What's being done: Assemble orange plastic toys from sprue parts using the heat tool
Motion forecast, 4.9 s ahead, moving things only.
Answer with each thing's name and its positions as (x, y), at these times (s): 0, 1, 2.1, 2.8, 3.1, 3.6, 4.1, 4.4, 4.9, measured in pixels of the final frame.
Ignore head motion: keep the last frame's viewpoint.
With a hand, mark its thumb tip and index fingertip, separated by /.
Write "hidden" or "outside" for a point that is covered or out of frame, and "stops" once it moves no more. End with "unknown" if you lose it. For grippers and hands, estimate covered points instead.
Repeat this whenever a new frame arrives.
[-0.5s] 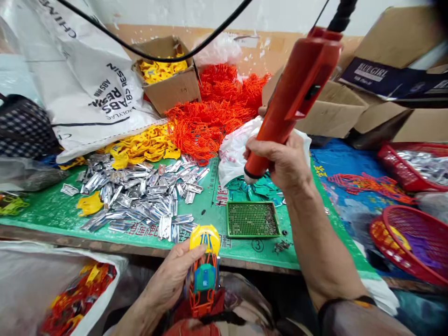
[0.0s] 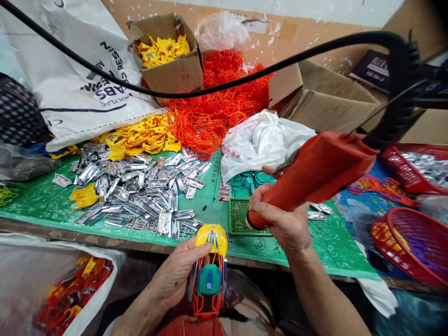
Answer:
red electric screwdriver: (314, 177) (305, 186) (319, 193) (314, 196) (317, 199) (319, 189) (312, 190) (305, 191) (337, 199)
yellow and orange toy car: (209, 272) (213, 270) (217, 275) (218, 275) (217, 275) (215, 269) stops
left hand: (217, 244)/(221, 243) (222, 243)/(225, 243) (226, 245)/(229, 244) (227, 245)/(228, 250) (225, 245)/(226, 251) (222, 239)/(226, 243) stops
right hand: (251, 202)/(264, 171) (249, 207)/(264, 181) (242, 218)/(265, 165) (229, 223)/(242, 188) (230, 226)/(246, 182) (253, 210)/(267, 179) (251, 209)/(260, 189) (249, 210)/(257, 199) (272, 221)/(291, 172)

